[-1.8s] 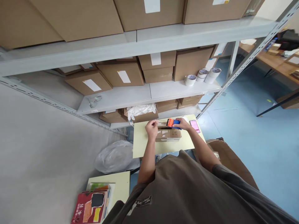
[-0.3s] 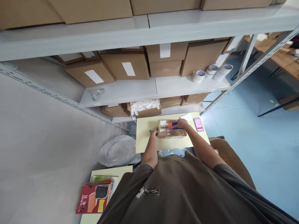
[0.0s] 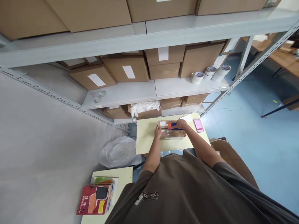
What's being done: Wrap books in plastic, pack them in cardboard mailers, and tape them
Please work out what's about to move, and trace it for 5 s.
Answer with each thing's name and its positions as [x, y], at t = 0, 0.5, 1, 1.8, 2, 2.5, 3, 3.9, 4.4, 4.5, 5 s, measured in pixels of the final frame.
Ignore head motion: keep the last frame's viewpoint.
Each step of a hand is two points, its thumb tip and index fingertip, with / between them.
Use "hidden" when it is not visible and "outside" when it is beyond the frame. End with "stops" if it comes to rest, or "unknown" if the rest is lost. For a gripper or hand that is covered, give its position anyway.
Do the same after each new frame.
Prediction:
small cardboard mailer box: [171, 129] [171, 129] [161, 127] [176, 129] [184, 129] [175, 128] [177, 129] [180, 131] [169, 128] stops
orange and blue tape dispenser: [173, 126] [196, 127] [176, 124] [179, 124] [190, 126] [195, 129] [167, 126] [209, 131] [181, 124] [175, 124] [169, 123]
left hand: [160, 125]/[160, 126] [159, 125]/[160, 126] [149, 123]/[149, 127] [169, 124]/[170, 125] [176, 124]/[176, 125] [166, 122]/[167, 123] unknown
right hand: [170, 129]/[177, 126] [192, 128]/[198, 126] [172, 126]/[180, 125] [175, 128]/[181, 123] [189, 129]/[196, 125] [192, 129]/[199, 130] [163, 129]/[169, 127] [206, 130]/[213, 132] [181, 125]/[186, 125] [174, 124]/[180, 124] [167, 124]/[172, 120]

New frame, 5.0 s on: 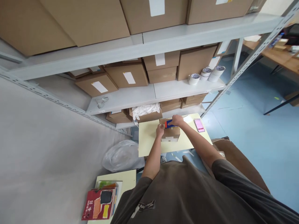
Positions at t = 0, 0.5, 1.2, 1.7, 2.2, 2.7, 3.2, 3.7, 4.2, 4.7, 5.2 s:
small cardboard mailer box: [170, 130] [173, 130] [172, 129] [171, 124] stops
orange and blue tape dispenser: [170, 124] [197, 126] [196, 136] stops
stack of white labels: [188, 119] [188, 119] [188, 119] [188, 119] [188, 119] [188, 119] [186, 117] [187, 115] [196, 111] [194, 112] [197, 109]
white adhesive label: hidden hidden hidden hidden hidden hidden hidden hidden hidden [193, 116] [202, 119]
left hand: [162, 124]/[162, 125] [166, 124]/[166, 125] [165, 124]/[165, 125] [164, 123]/[163, 121] [167, 132]/[164, 130] [179, 120]/[178, 115] unknown
right hand: [168, 125]/[172, 121] [197, 127]/[201, 125] [194, 135]/[194, 136] [183, 125]/[182, 121] unknown

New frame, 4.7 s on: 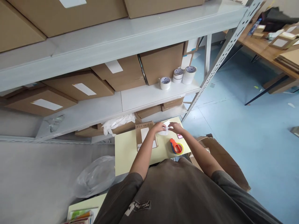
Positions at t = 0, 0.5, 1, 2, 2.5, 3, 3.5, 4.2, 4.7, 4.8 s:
white adhesive label: [169, 126] [178, 129] [167, 126] [145, 132] [146, 132] [151, 143] [151, 142] [152, 143] [153, 142] [154, 140]
left hand: [166, 130]/[166, 129] [166, 128]/[164, 128] [166, 126]/[165, 125] [148, 138]/[148, 138] [150, 139]/[149, 137] [155, 141]/[155, 140] [154, 141]/[155, 140] [153, 141]/[153, 141] [153, 143]/[155, 144] [153, 143]/[154, 145]
right hand: [169, 129]/[167, 127] [175, 126]/[178, 127] [173, 127]/[167, 124] [155, 138]/[155, 139] [155, 139]/[156, 140] [154, 141]/[155, 142] [154, 142]/[154, 142] [154, 143]/[155, 144] [157, 143]/[159, 144] [156, 142]/[158, 143]

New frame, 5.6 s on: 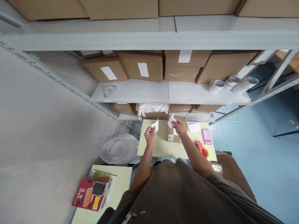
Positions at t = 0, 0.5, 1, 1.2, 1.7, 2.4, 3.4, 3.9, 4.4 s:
small cardboard mailer box: [177, 129] [177, 129] [177, 129] [177, 129] [177, 129] [174, 128] [167, 128] [215, 139] [232, 168]
white adhesive label: [155, 126] [143, 125] [173, 129] [176, 131] [177, 130] [177, 130] hidden hidden hidden
label backing paper: [172, 121] [164, 109] hidden hidden hidden hidden hidden hidden hidden
left hand: [155, 126]/[155, 129] [142, 129]/[144, 130] [172, 137]/[170, 133] [174, 133]/[172, 135] [175, 135]/[175, 138] [177, 134]/[176, 127] [164, 137]/[162, 132] [218, 152]/[216, 138] [261, 180]/[254, 166]
right hand: [172, 122]/[175, 121] [164, 107]/[166, 110] [174, 132]/[174, 135] [178, 133]/[178, 136] [180, 136]/[181, 132] [182, 140]/[180, 136] [171, 140]/[173, 133] [227, 161]/[234, 157] [273, 197]/[271, 194]

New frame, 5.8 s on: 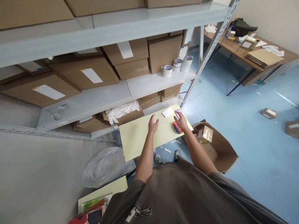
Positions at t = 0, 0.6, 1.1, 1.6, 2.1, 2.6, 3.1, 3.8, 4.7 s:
orange and blue tape dispenser: [178, 127] [179, 126] [179, 124] [173, 120] [160, 117] [162, 98] [156, 83] stops
left hand: [159, 119]/[156, 114] [169, 132]/[166, 129] [170, 128]/[169, 125] [165, 118]/[165, 114] [144, 116]/[147, 116] [146, 110]/[130, 104] [143, 110]/[136, 104] [140, 131]/[134, 127] outside
right hand: [174, 116]/[174, 112] [178, 131]/[178, 128] [179, 129]/[180, 125] [173, 127]/[175, 123] [162, 122]/[162, 118] [162, 103]/[162, 99] [158, 86]/[156, 83] [150, 108]/[146, 108] [110, 208]/[102, 207]

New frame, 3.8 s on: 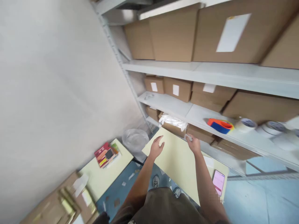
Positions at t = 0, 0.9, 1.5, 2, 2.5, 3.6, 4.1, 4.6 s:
red book: [105, 154] [105, 154] [105, 154] [107, 158] [101, 159] [153, 145] [186, 152] [185, 143]
left hand: [163, 143]/[164, 136] [95, 172]/[94, 167] [96, 172]/[94, 168] [104, 165]/[102, 165] [94, 168]/[94, 168] [140, 153]/[146, 143] [172, 153]/[177, 144] [185, 156]/[188, 142]
right hand: [186, 137]/[185, 134] [113, 158]/[113, 153] [109, 157]/[109, 151] [112, 161]/[112, 156] [108, 157]/[108, 151] [159, 155]/[161, 148] [192, 169]/[196, 161] [180, 154]/[184, 148]

